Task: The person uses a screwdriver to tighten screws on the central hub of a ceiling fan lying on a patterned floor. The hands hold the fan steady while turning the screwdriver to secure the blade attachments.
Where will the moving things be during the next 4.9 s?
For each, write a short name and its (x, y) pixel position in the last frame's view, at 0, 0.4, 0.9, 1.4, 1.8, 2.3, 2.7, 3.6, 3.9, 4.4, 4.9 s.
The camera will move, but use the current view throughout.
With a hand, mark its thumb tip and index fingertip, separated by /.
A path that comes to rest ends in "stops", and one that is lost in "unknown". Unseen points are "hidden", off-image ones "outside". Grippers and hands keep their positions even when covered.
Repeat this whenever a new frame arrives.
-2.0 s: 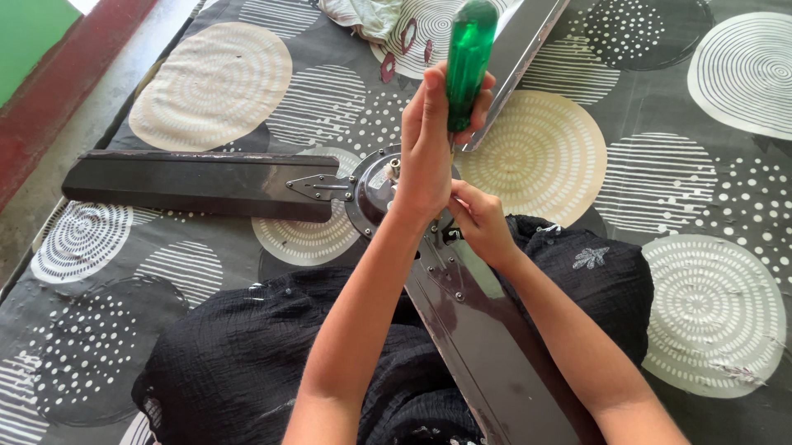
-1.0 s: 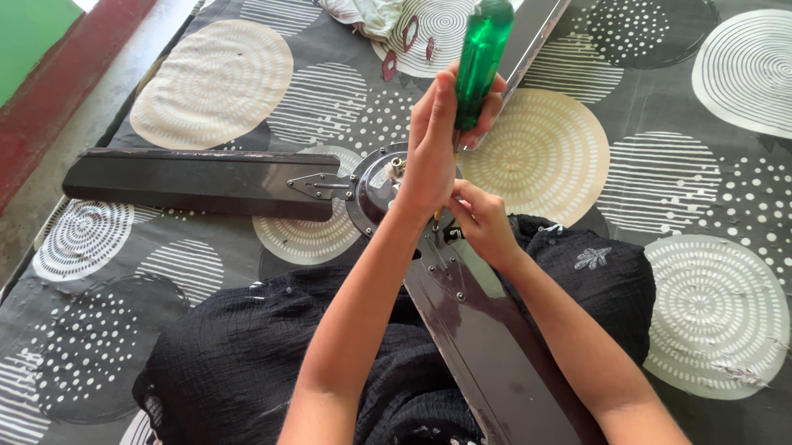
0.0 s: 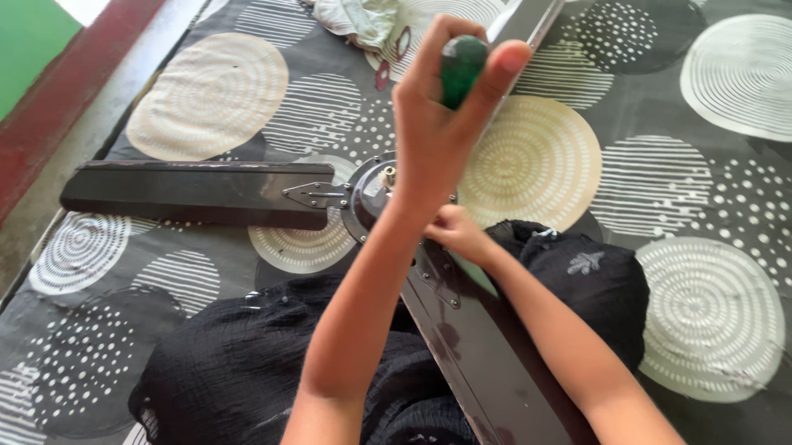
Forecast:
green-handled screwdriver with yellow shaft: (455, 89) (452, 118) (471, 81) (455, 93) (465, 70) (501, 85) (462, 69) (514, 164) (497, 182) (482, 186) (590, 197)
left hand: (514, 58)/(492, 54) (483, 70)/(492, 103) (459, 26)/(491, 5) (460, 12)/outside (530, 30)/(503, 66) (552, 56)/(531, 57) (507, 33)/(499, 33) (407, 208)/(387, 167) (408, 256)/(405, 235) (406, 250)/(408, 236) (429, 234)/(423, 228)
right hand: (420, 222)/(417, 218) (408, 217)/(422, 232) (412, 212)/(419, 227) (413, 213)/(415, 227) (415, 220)/(413, 201) (413, 218)/(411, 214) (413, 214)/(413, 221) (513, 130)/(540, 87) (524, 125)/(521, 119) (505, 124)/(506, 134) (679, 132)/(640, 160)

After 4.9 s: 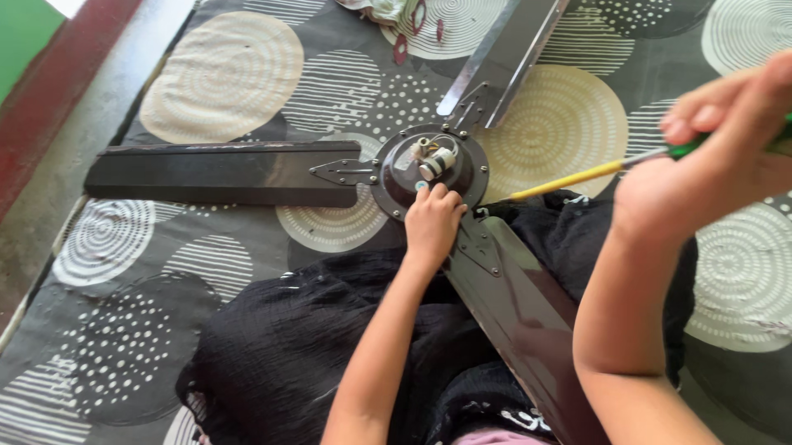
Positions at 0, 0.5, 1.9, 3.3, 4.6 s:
green-handled screwdriver with yellow shaft: (662, 153) (673, 166) (599, 143) (515, 109) (533, 119)
left hand: (463, 208)/(456, 202) (455, 210)/(465, 202) (451, 217)/(459, 208) stops
right hand: (769, 79)/(719, 111) outside/(738, 144) (671, 76)/(659, 84) outside/(535, 67) outside/(555, 65)

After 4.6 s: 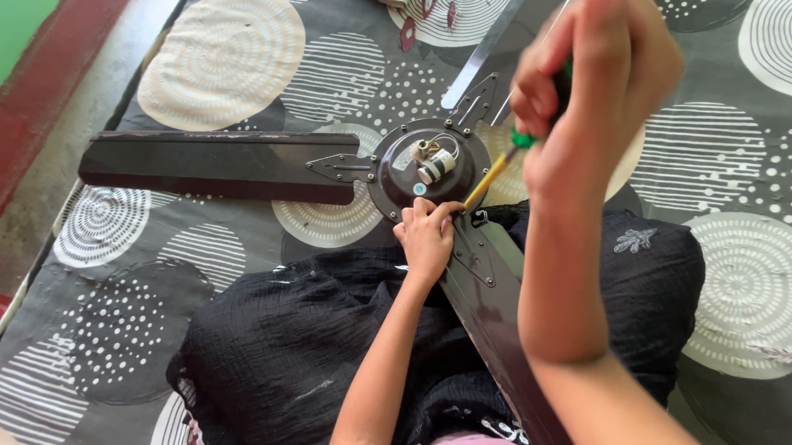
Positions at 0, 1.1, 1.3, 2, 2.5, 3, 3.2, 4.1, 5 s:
green-handled screwdriver with yellow shaft: (523, 138) (515, 161) (526, 161) (557, 150) (541, 154) (535, 191) (536, 185) (517, 168) (529, 199)
left hand: (450, 220)/(462, 207) (450, 219)/(458, 213) (451, 221)/(458, 212) (449, 224)/(454, 214) (440, 235)/(436, 236) (436, 248)/(442, 243) outside (503, 350)/(547, 360) (441, 239)/(449, 253)
right hand: (609, 5)/(553, 75) (653, 111)/(551, 102) (639, 64)/(575, 113) (761, 39)/(654, 92) (640, 91)/(558, 94) (645, 169)/(560, 131) (638, 157)/(560, 129) (701, 138)/(546, 138) (698, 156)/(594, 179)

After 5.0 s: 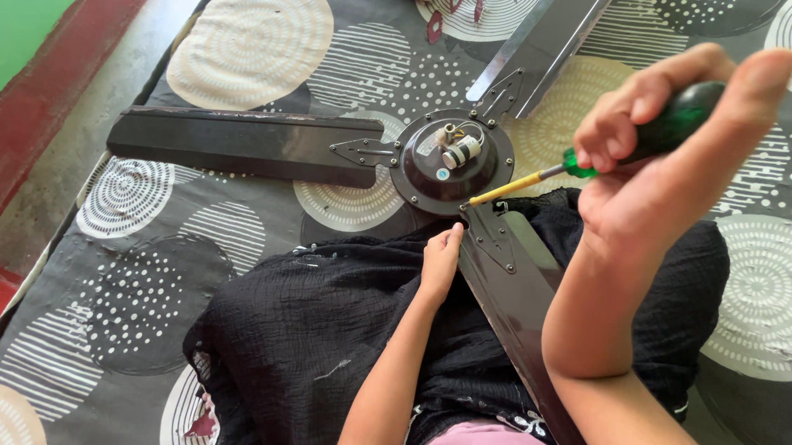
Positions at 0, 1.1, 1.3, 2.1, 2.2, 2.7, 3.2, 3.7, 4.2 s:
green-handled screwdriver with yellow shaft: (577, 162) (539, 155) (533, 152) (586, 135) (590, 140) (608, 138) (602, 152) (589, 147) (588, 149)
right hand: (761, 110)/(642, 146) (556, 164)/(569, 101) (531, 159)/(576, 111) (604, 112)/(665, 88) (609, 117)/(665, 92) (639, 93)/(687, 92) (707, 101)/(684, 97) (656, 107)/(691, 61) (662, 107)/(668, 72)

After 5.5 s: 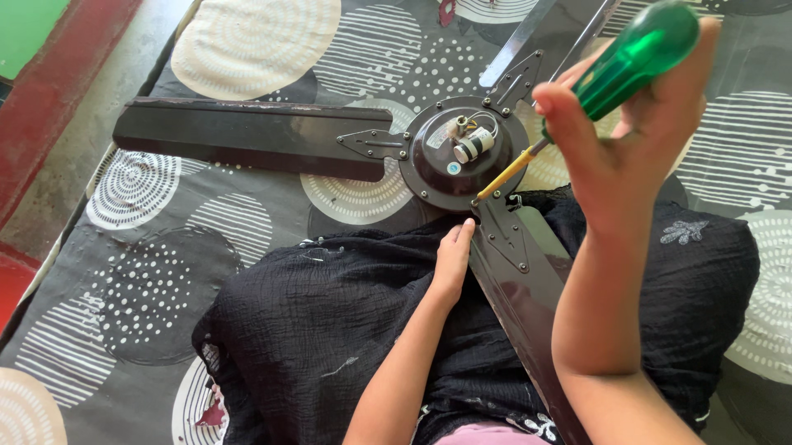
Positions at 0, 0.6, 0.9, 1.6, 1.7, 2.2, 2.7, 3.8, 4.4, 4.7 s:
green-handled screwdriver with yellow shaft: (567, 121) (565, 115) (605, 119) (461, 154) (370, 117) (314, 128) (358, 124) (653, 165) (655, 171) (645, 169)
left hand: (470, 222)/(475, 241) (468, 221)/(474, 240) (471, 223)/(463, 225) (433, 225)/(431, 227) (414, 223)/(418, 233) (385, 217)/(396, 237) (393, 213)/(400, 232) (453, 233)/(464, 238) (457, 243)/(467, 238) (457, 245)/(468, 237)
right hand: (543, 95)/(606, 56) (560, 76)/(589, 74) (636, 65)/(734, 9) (536, 260)/(603, 172) (560, 314)/(660, 227) (587, 354)/(626, 292) (609, 385)/(608, 363) (558, 190)/(552, 189) (584, 191)/(573, 189) (587, 187)/(575, 188)

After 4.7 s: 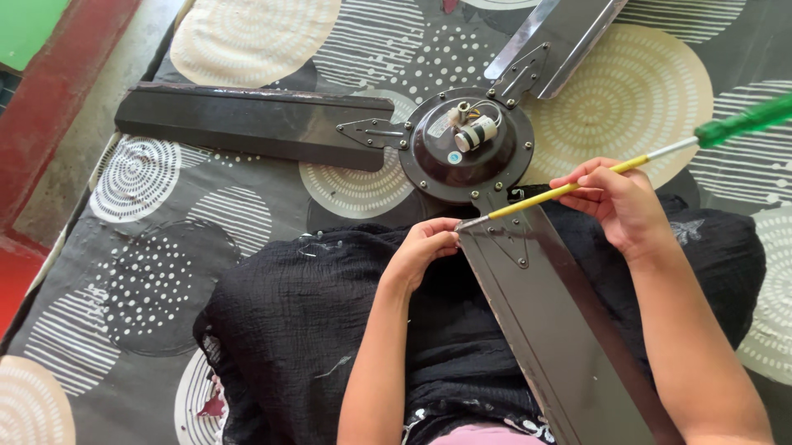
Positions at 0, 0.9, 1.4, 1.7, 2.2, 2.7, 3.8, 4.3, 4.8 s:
green-handled screwdriver with yellow shaft: (650, 156) (641, 148) (644, 149) (598, 156) (642, 138) (644, 231) (649, 204) (642, 178) (644, 195)
left hand: (455, 235)/(467, 227) (444, 223)/(460, 225) (446, 225)/(461, 226) (446, 226)/(461, 224) (450, 209)/(453, 218) (442, 200)/(452, 217) (448, 216)/(459, 232) (442, 216)/(460, 230) (442, 219)/(461, 230)
right hand: (588, 175)/(576, 177) (572, 168)/(566, 171) (573, 169)/(567, 173) (558, 182)/(555, 189) (564, 162)/(554, 160) (475, 224)/(472, 216) (475, 224)/(476, 225) (478, 235)/(481, 234) (480, 228)/(482, 227)

